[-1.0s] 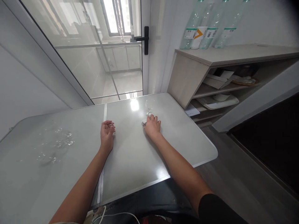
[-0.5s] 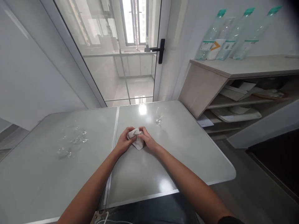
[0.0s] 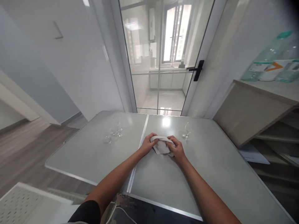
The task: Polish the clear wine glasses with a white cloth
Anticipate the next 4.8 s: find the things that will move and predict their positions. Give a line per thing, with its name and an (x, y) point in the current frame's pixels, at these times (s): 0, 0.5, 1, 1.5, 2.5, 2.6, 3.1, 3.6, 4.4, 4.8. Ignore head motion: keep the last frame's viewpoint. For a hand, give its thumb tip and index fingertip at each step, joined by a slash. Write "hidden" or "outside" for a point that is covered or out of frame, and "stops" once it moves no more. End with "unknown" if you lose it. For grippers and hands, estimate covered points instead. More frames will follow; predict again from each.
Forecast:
white cloth: (162, 144) (169, 148) (168, 148) (165, 147) (166, 150) (164, 149) (165, 146) (166, 150) (168, 154) (162, 152)
clear wine glass: (107, 136) (107, 136) (106, 138) (111, 140) (128, 139) (133, 137) (158, 137) (162, 139) (161, 142) (159, 143)
left hand: (160, 140)/(158, 138) (106, 140)/(94, 141) (110, 137)/(104, 136) (118, 140)/(110, 136) (130, 145)/(127, 139) (137, 144)/(135, 138) (159, 145)/(158, 134) (162, 149)/(159, 139) (161, 151)/(160, 142) (158, 148)/(158, 143)
right hand: (167, 142)/(168, 145) (175, 140)/(175, 141) (171, 138)/(170, 135) (170, 138)/(167, 137) (168, 142)/(169, 142) (168, 142)/(170, 141) (168, 142)/(171, 142) (166, 147)/(166, 135) (166, 144)/(163, 137) (158, 159)/(155, 146)

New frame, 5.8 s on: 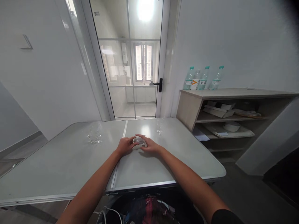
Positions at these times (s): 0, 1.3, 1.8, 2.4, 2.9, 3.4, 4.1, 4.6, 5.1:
white cloth: (142, 142) (149, 141) (149, 147) (149, 141) (143, 144) (141, 147) (140, 148) (144, 150) (147, 150)
clear wine glass: (139, 141) (142, 143) (141, 150) (141, 140) (140, 145) (138, 147) (138, 148) (141, 146) (143, 148)
left hand: (138, 143)/(137, 138) (142, 184)/(154, 175) (143, 193)/(154, 183) (138, 185)/(144, 177) (143, 149)/(141, 140) (139, 153)/(139, 142) (137, 151)/(140, 142) (138, 150)/(140, 141) (139, 152)/(141, 143)
right hand: (142, 148)/(136, 135) (146, 141)/(143, 139) (145, 146)/(142, 144) (146, 139)/(144, 137) (142, 146)/(140, 139) (146, 156)/(142, 149) (146, 157)/(135, 145) (146, 151)/(140, 138) (144, 150)/(139, 139)

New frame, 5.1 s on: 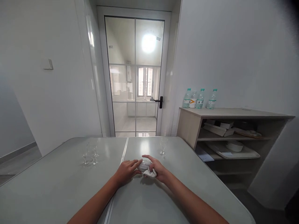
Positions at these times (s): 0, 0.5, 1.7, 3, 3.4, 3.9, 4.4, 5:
white cloth: (149, 170) (150, 162) (148, 163) (148, 166) (144, 173) (139, 174) (140, 178) (140, 181)
clear wine glass: (143, 166) (143, 159) (143, 165) (140, 159) (138, 159) (137, 159) (138, 160) (136, 161)
left hand: (139, 171)/(142, 161) (138, 165)/(140, 155) (138, 165)/(135, 166) (140, 158)/(135, 157) (140, 160)/(137, 153) (134, 157)/(138, 152) (135, 158)/(140, 153) (135, 161)/(138, 154)
right hand: (145, 169)/(140, 156) (153, 163)/(148, 149) (149, 153)/(145, 159) (146, 158)/(138, 160) (139, 164)/(137, 163) (140, 166)/(138, 170) (140, 166)/(140, 172) (138, 166)/(141, 174)

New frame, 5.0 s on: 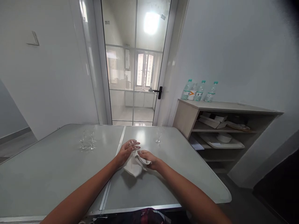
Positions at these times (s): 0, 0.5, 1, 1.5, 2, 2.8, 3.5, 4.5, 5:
white cloth: (136, 164) (136, 163) (137, 165) (139, 165) (139, 163) (143, 151) hidden (143, 150) (143, 153)
clear wine glass: (133, 147) (133, 147) (132, 148) (132, 148) (132, 148) (132, 146) (128, 142) (133, 148) (135, 150)
left hand: (132, 147)/(135, 141) (132, 147)/(135, 141) (133, 149)/(135, 142) (131, 150)/(135, 142) (132, 150)/(135, 143) (132, 148)/(134, 140) (131, 145)/(128, 137) (136, 154)/(133, 142) (138, 157)/(137, 145)
right hand: (134, 151)/(137, 159) (135, 153)/(137, 157) (136, 153)/(139, 159) (137, 154)/(139, 159) (138, 153)/(140, 158) (143, 143)/(141, 150) unknown

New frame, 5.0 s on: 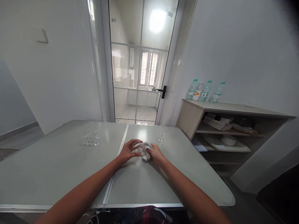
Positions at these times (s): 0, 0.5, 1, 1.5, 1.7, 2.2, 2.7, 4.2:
white cloth: (146, 151) (147, 151) (147, 150) (139, 155) hidden hidden hidden hidden
clear wine glass: (138, 148) (138, 148) (135, 147) (136, 144) (136, 144) (139, 142) (153, 142) (163, 141)
left hand: (140, 156)/(140, 143) (141, 156)/(140, 144) (139, 148)/(137, 138) (138, 145)/(136, 136) (139, 145)/(137, 136) (139, 146)/(137, 135) (138, 143)/(138, 140) (139, 145)/(139, 145)

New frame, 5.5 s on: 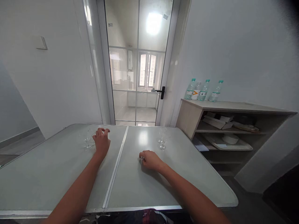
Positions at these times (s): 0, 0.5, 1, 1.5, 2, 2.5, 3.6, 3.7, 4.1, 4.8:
white cloth: (141, 159) (146, 163) (146, 163) (142, 161) (143, 157) (146, 157) (146, 144) (145, 143) (146, 151) (148, 150)
clear wine glass: (100, 138) (129, 143) (145, 149) (134, 146) (135, 149) (127, 145) (137, 144) (137, 145) (140, 151) (140, 153)
left hand: (104, 138)/(109, 132) (128, 144)/(136, 144) (144, 156)/(146, 149) (133, 142)/(136, 142) (142, 154)/(138, 150) (134, 144)/(130, 145) (138, 149)/(137, 141) (137, 149)/(137, 141) (139, 156)/(141, 147) (141, 154)/(142, 156)
right hand: (145, 161)/(140, 160) (138, 157)/(139, 145) (139, 152)/(140, 154) (143, 155)/(137, 149) (143, 147)/(143, 144) (143, 150)/(143, 150) (147, 143)/(150, 145) (146, 145)/(148, 146) (149, 158)/(140, 142) (151, 157)/(138, 151)

